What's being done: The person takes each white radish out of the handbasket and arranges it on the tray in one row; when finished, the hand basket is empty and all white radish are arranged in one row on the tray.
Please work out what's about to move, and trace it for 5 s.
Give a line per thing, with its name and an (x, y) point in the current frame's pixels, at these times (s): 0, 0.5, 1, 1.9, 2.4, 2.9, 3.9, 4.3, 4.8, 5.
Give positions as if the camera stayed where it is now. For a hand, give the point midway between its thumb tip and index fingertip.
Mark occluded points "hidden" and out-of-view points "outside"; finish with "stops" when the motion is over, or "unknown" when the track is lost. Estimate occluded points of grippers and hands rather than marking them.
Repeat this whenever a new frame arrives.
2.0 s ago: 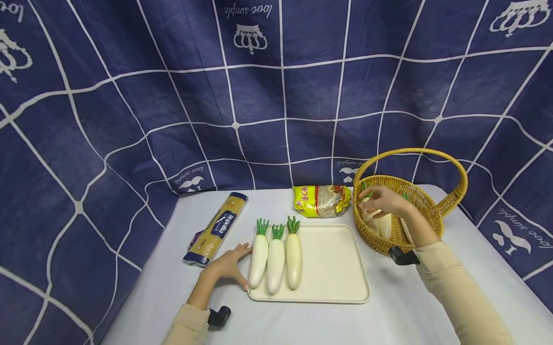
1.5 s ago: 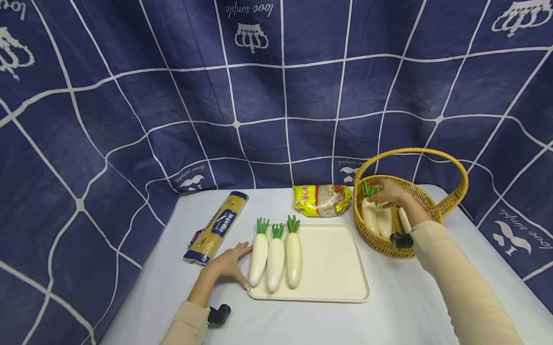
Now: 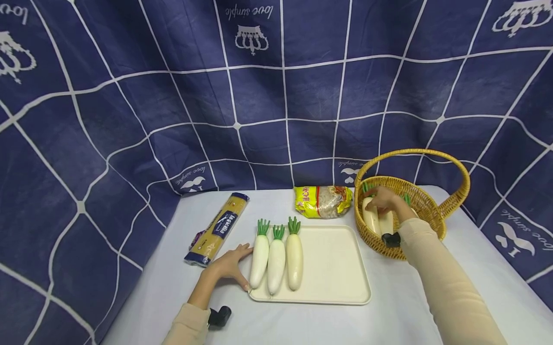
white radish with green top: (371, 215) (372, 213) (374, 208) (384, 203) (384, 212) (378, 223) (359, 240) (350, 245) (336, 253) (331, 256)
right hand: (365, 203) (370, 201) (373, 195) (389, 185) (389, 194) (382, 205) (359, 222) (349, 228) (332, 235) (327, 237)

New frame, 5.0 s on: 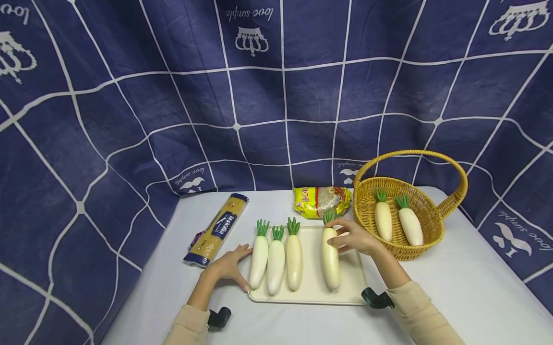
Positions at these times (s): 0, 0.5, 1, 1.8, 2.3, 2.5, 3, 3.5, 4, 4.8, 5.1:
white radish with green top: (330, 256) (320, 258) (311, 259) stops
right hand: (326, 237) (315, 242) (307, 243) (305, 243) (311, 239) (318, 231) (353, 206) (378, 193) (382, 196) (379, 209) (379, 208)

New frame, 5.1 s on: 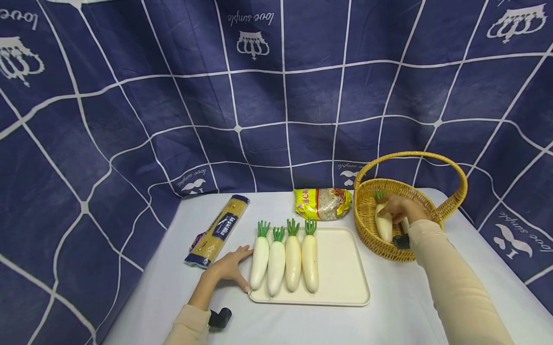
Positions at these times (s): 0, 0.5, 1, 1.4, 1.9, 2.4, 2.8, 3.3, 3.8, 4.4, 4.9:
white radish with green top: (384, 220) (383, 220) (383, 218) (382, 214) (383, 210) (386, 208) (388, 210) (388, 215) (387, 223) (382, 239) (364, 252)
right hand: (379, 209) (379, 211) (378, 207) (376, 203) (380, 197) (384, 195) (385, 195) (386, 200) (384, 208) (376, 225) (358, 238)

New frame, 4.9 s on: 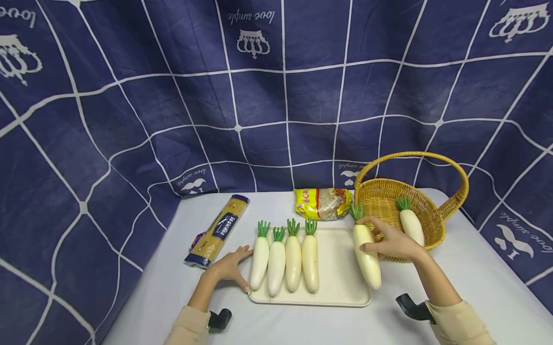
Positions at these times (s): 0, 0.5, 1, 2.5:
white radish with green top: (365, 253) (352, 259) (341, 262) (328, 268)
right hand: (359, 238) (345, 245) (334, 250) (331, 251)

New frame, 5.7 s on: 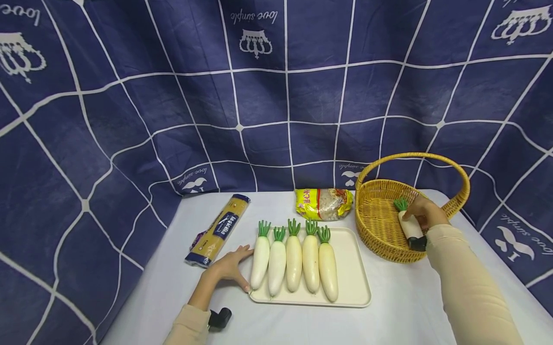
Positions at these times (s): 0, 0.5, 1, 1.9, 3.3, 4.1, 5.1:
white radish with green top: (410, 225) (410, 225) (405, 219) (396, 207) (391, 226) (381, 243) (353, 272)

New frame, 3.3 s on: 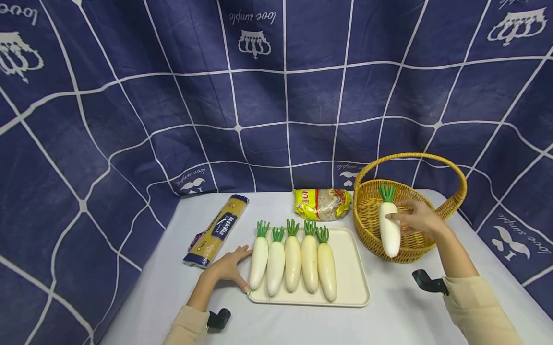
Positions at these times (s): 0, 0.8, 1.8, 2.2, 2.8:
white radish with green top: (390, 226) (379, 243) (352, 271) (348, 274) (344, 272)
right hand: (392, 213) (381, 229) (351, 257) (348, 261) (343, 261)

